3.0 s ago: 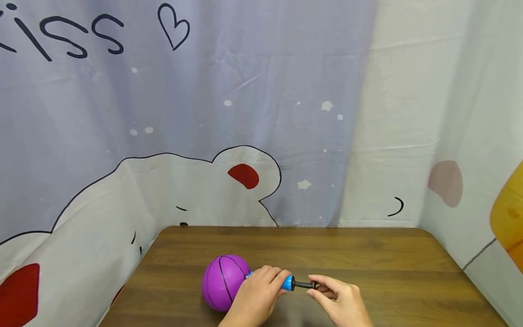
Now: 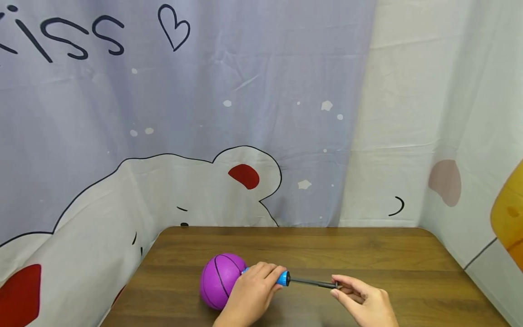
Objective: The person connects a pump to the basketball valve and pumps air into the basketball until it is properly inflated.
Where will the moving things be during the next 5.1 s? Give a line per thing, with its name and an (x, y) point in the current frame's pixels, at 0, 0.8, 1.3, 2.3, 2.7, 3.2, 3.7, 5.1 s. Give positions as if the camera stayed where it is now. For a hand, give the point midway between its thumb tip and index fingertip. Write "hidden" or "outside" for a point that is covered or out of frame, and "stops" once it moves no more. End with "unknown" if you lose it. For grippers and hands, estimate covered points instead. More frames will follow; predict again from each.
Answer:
blue hand pump: (270, 276) (276, 282) (269, 274) (278, 280) (269, 276) (273, 281) stops
left hand: (282, 276) (287, 282) (280, 274) (289, 280) (280, 275) (284, 281) stops
right hand: (327, 282) (299, 282) (322, 280) (299, 281) (326, 284) (316, 286) (302, 286) (306, 286)

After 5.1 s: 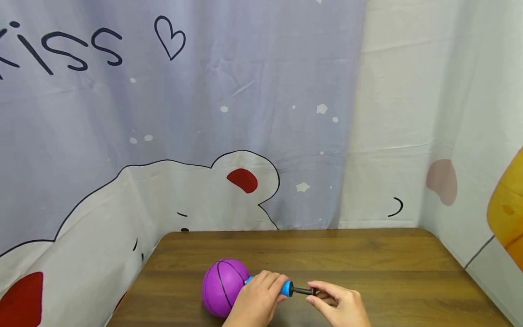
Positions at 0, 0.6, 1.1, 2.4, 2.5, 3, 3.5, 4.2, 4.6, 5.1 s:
left hand: (285, 285) (279, 281) (289, 291) (286, 291) (286, 291) (277, 282) (284, 289) (290, 298) (278, 289) (251, 282)
right hand: (305, 288) (323, 289) (297, 289) (294, 288) (294, 289) (323, 292) (310, 294) (297, 296) (299, 294) (301, 293)

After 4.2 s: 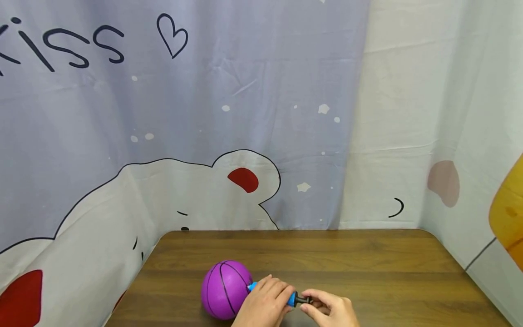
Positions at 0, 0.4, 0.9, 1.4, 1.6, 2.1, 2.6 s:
blue hand pump: (278, 294) (280, 293) (282, 293) (280, 287) (282, 289) (284, 284) (286, 282)
left hand: (290, 298) (279, 289) (251, 282) (248, 280) (250, 280) stops
right hand: (297, 296) (300, 294) (301, 293) (297, 287) (289, 286) (280, 281) (274, 278)

